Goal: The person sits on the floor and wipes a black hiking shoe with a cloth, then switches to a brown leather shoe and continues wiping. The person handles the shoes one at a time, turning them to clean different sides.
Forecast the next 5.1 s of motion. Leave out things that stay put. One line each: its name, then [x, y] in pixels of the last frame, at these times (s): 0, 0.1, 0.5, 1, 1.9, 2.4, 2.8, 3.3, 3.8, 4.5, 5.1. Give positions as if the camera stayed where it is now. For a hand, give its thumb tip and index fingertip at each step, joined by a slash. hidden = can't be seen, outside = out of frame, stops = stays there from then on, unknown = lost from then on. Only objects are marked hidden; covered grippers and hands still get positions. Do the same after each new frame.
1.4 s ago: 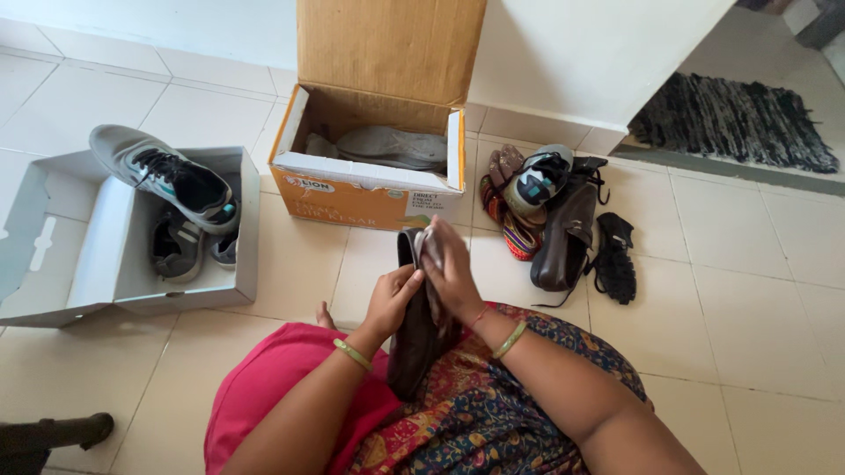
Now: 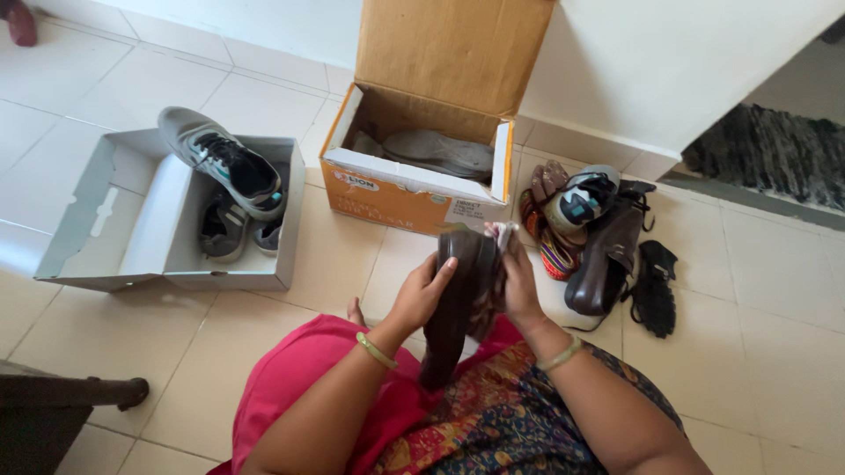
brown leather buckle loafer: [456, 303] [455, 293] [447, 303] [441, 312] [438, 310] [452, 301] [443, 267] [430, 245] [435, 286] [437, 275] [440, 269]
brown and white plaid cloth: [499, 270] [494, 271] [475, 303] [465, 334] [443, 289] [489, 281] [472, 291] [449, 319] [474, 260] [477, 245] [485, 246]
left hand: [450, 263]/[452, 263] [447, 260]/[454, 264] [439, 248]/[458, 273] [438, 267]/[450, 286] [418, 262]/[437, 289] [438, 260]/[459, 281] [399, 250]/[446, 250] [387, 241]/[429, 233] [435, 265]/[472, 268] [452, 279]/[466, 276] [444, 275]/[461, 261]
right hand: [505, 246]/[492, 229] [498, 255]/[488, 235] [482, 277]/[470, 255] [474, 279]/[452, 281] [438, 302]/[436, 280] [485, 246]/[482, 227] [469, 265]/[468, 239] [464, 275]/[464, 259] [498, 264]/[505, 234] [469, 260]/[465, 239] [486, 258]/[473, 237]

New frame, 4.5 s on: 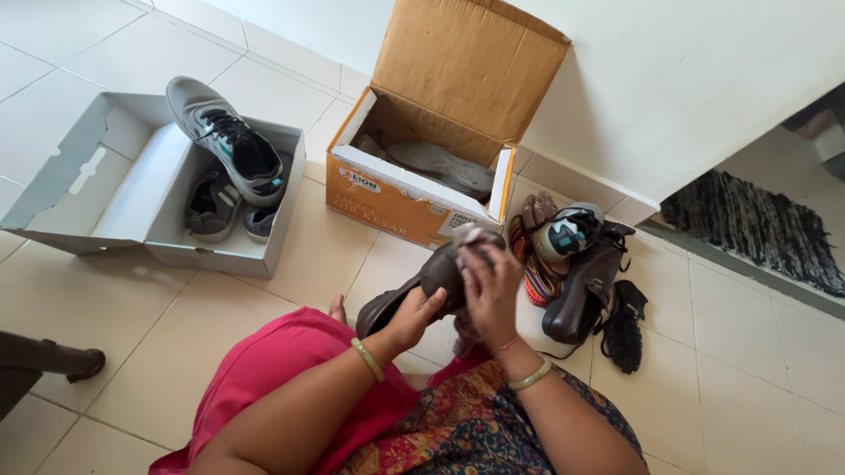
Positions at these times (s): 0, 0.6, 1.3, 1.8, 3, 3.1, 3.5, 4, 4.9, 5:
brown leather buckle loafer: [429, 284] [434, 278] [434, 273] [416, 259] [425, 272] [425, 274] [405, 287] [412, 283] [426, 265] [424, 267]
brown and white plaid cloth: [475, 257] [482, 259] [472, 281] [442, 296] [482, 298] [489, 294] [442, 290] [483, 298] stops
left hand: [444, 289]/[457, 288] [439, 284]/[455, 273] [399, 260]/[433, 257] [372, 245]/[417, 244] [441, 280]/[442, 267] [448, 291]/[444, 280] [434, 302]/[436, 282] [442, 301]/[442, 294] [392, 249]/[421, 250] [382, 247]/[420, 248]
right hand: [466, 272]/[465, 251] [481, 272]/[473, 249] [476, 268]/[478, 250] [448, 291]/[447, 272] [503, 257]/[506, 243] [514, 255]/[518, 239] [455, 292]/[443, 277] [505, 258]/[502, 238] [418, 338]/[418, 295] [413, 342]/[409, 299]

